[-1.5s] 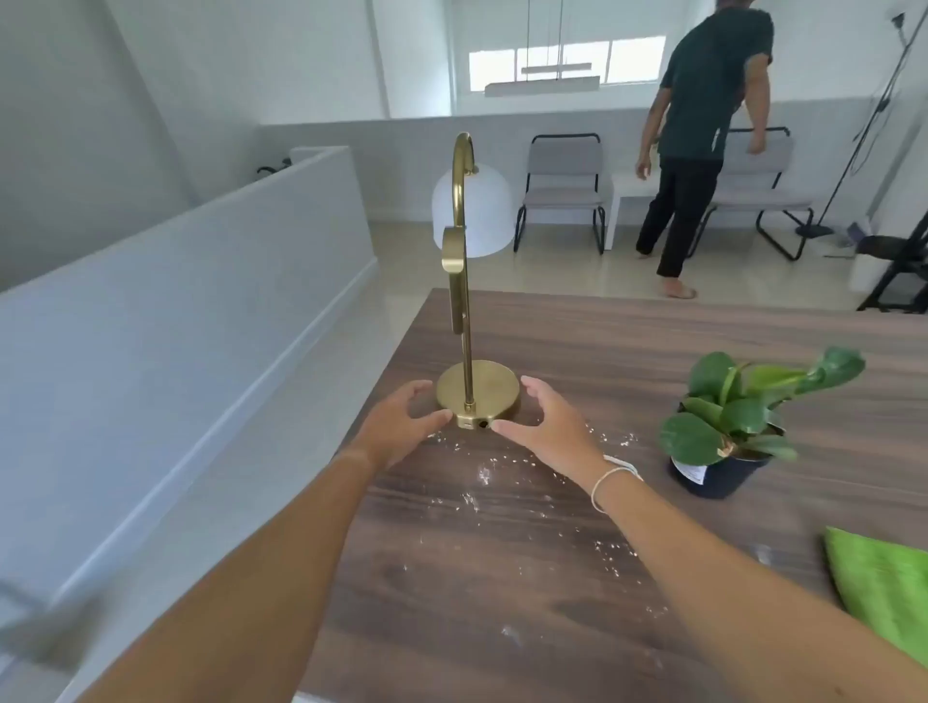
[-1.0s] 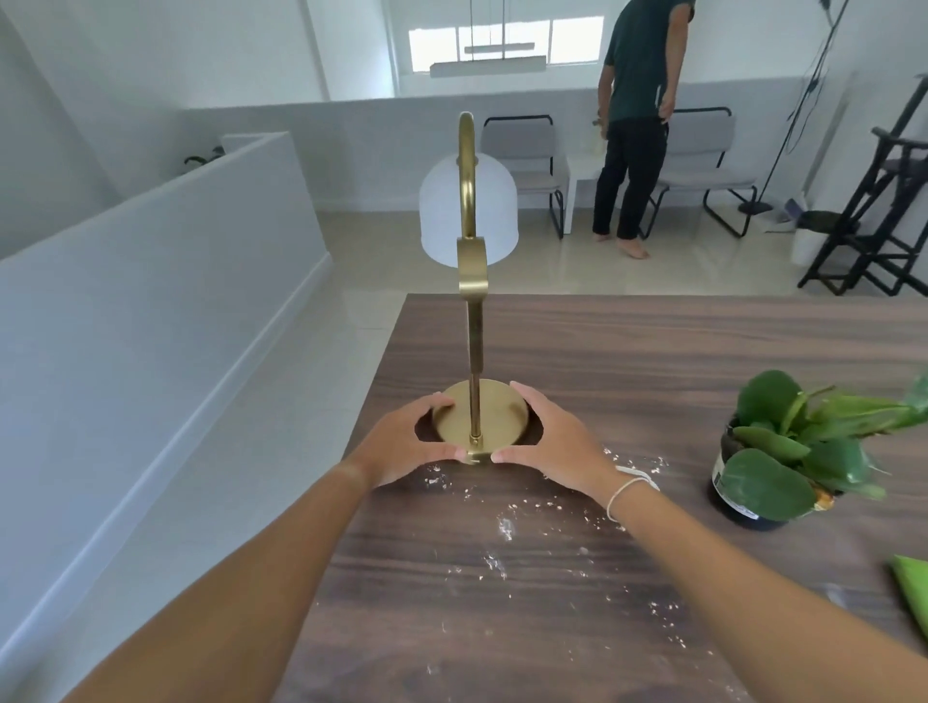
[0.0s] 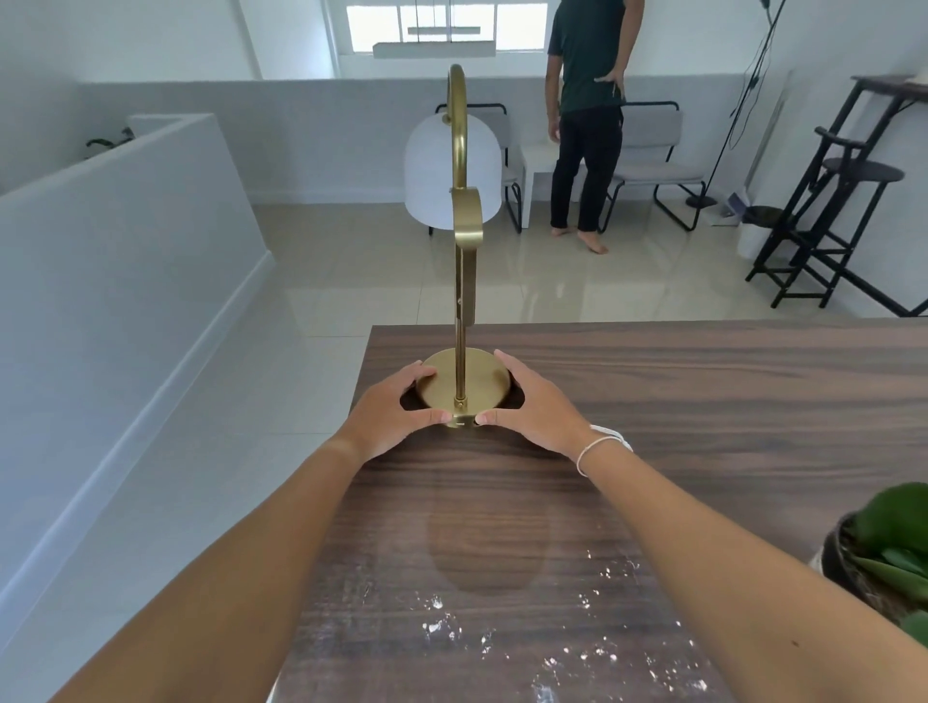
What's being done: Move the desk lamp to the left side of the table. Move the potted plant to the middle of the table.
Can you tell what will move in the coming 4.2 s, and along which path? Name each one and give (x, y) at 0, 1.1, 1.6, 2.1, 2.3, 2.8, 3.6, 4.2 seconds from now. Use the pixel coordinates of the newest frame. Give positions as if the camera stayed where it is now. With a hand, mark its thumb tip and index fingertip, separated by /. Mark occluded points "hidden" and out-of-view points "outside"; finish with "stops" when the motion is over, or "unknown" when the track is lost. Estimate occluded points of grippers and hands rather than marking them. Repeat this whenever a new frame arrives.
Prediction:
brass desk lamp with white shade: (464, 258) (468, 289) stops
green plant in black pot: (880, 565) (880, 565) (880, 565) (910, 570) (908, 567) (775, 467) (638, 358) (640, 372)
left hand: (445, 416)/(435, 366) outside/(500, 680) outside outside outside outside outside outside
right hand: (474, 419)/(495, 351) outside/(741, 681) outside (892, 669)/outside (873, 655)/outside (738, 535)/(810, 471) (610, 406)/(659, 356) (636, 431)/(703, 370)

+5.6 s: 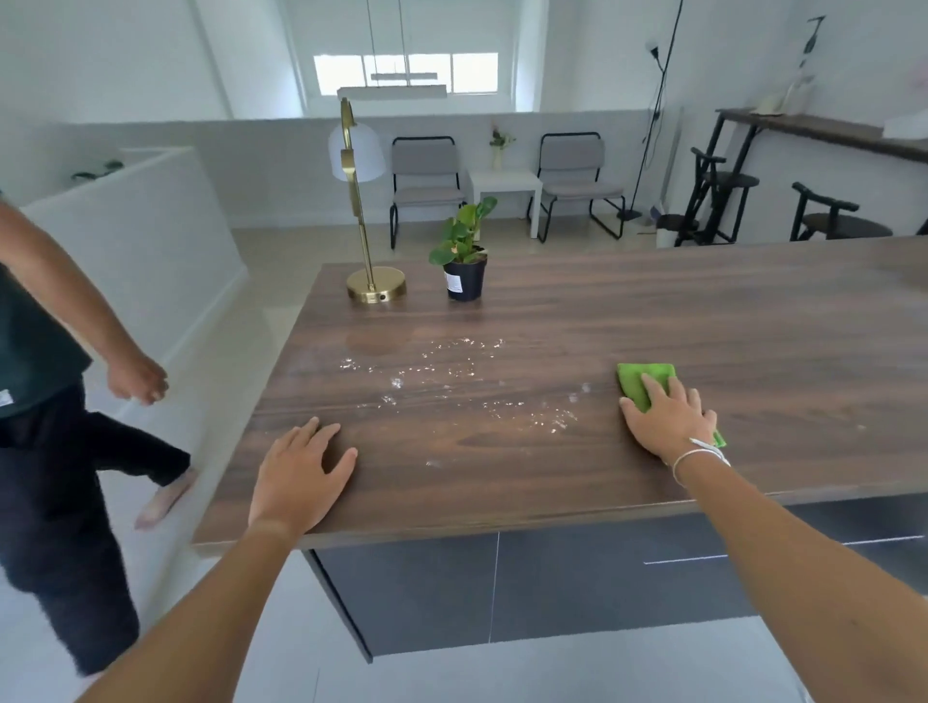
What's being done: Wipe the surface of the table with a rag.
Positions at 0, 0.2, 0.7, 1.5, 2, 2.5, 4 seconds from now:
green folded rag: (664, 400) (620, 390) (582, 406) (547, 351) (498, 376) (445, 409) (343, 368)
left hand: (350, 450)/(335, 424) (350, 451)/(334, 424) (352, 450)/(337, 423) (313, 433)/(295, 410) (315, 429)/(295, 407) (307, 427)/(294, 405) (243, 455)/(222, 428)
right hand: (626, 399)/(647, 377) (596, 390)/(598, 366) (570, 408)/(552, 386) (524, 342)/(515, 328) (471, 366)/(453, 351) (417, 403)/(391, 388) (296, 366)/(284, 355)

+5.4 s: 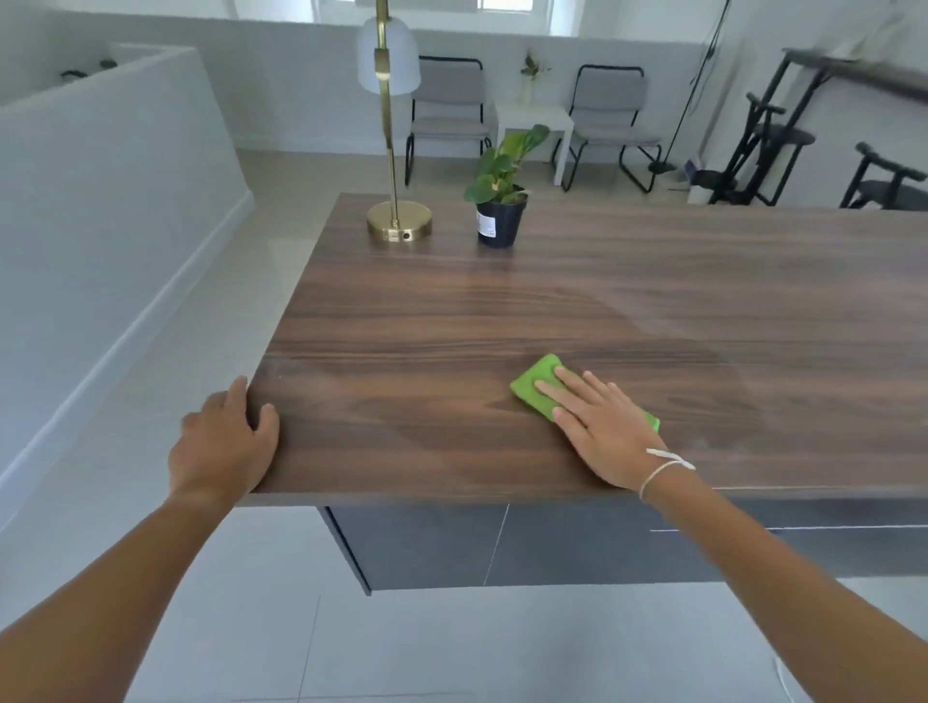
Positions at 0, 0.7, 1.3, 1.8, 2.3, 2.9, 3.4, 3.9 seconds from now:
green folded rag: (577, 401) (674, 362) (604, 302) (664, 325) (505, 392) (464, 400) (381, 428) (348, 403)
left hand: (261, 411)/(239, 385) (404, 381)/(398, 353) (405, 378)/(401, 348) (406, 377)/(400, 346) (409, 377)/(400, 347) (240, 395)/(238, 370) (344, 381)/(341, 352) (406, 410)/(379, 364)
right hand: (551, 404)/(534, 373) (648, 362)/(640, 338) (585, 302)/(577, 285) (643, 328)/(634, 307) (478, 399)/(468, 370) (435, 393)/(451, 361) (499, 375)/(504, 348) (510, 389)/(510, 361)

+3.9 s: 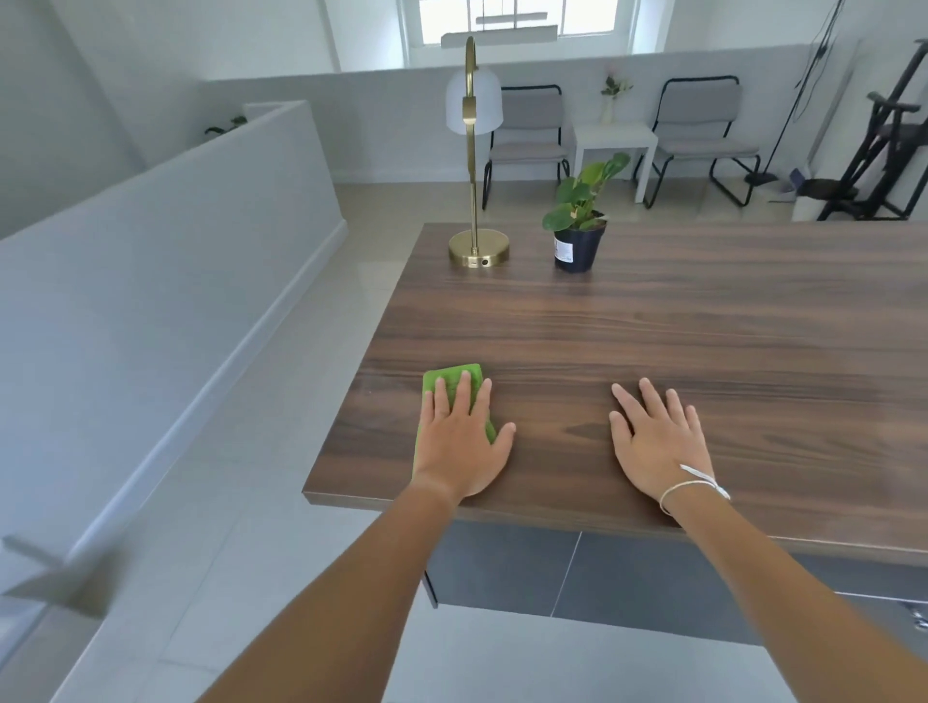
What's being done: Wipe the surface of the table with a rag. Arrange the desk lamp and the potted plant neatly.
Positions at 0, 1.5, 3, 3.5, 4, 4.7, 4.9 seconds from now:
brass desk lamp with white shade: (471, 159) (471, 159) (471, 159) (474, 147) (474, 152) (474, 193) (473, 194)
green folded rag: (457, 410) (386, 436) hidden hidden hidden (374, 424) (374, 424)
left hand: (510, 422)/(485, 375) (422, 421)/(412, 387) (466, 263)/(449, 234) (472, 270)/(459, 235) (474, 280)/(460, 243) (470, 327)/(457, 283) (470, 330)/(457, 285)
right hand: (618, 413)/(618, 383) (614, 408)/(614, 377) (480, 263)/(511, 230) (481, 266)/(503, 227) (484, 277)/(503, 235) (482, 330)/(505, 278) (481, 332)/(506, 281)

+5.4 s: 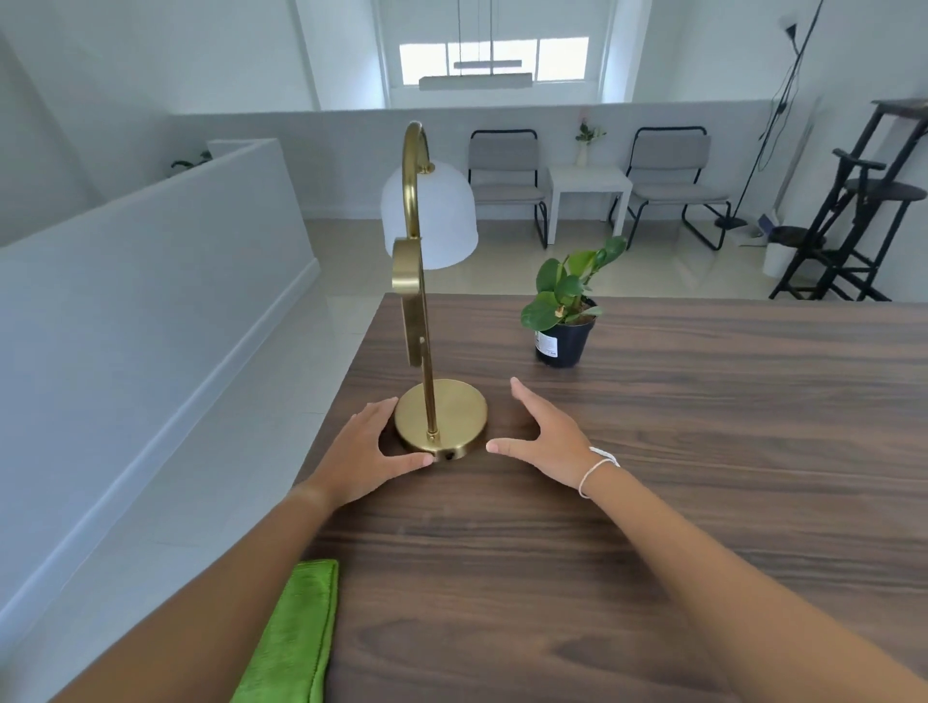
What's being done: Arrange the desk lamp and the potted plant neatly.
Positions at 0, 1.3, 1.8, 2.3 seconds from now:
green plant in black pot: (564, 309) (565, 309) (602, 338) (660, 407)
left hand: (432, 457)/(402, 396) (475, 510)/(408, 457) (472, 506)/(407, 458) (473, 515)/(411, 464)
right hand: (485, 445)/(511, 378) (553, 341)/(582, 296) (587, 374)/(623, 323) (636, 448)/(697, 386)

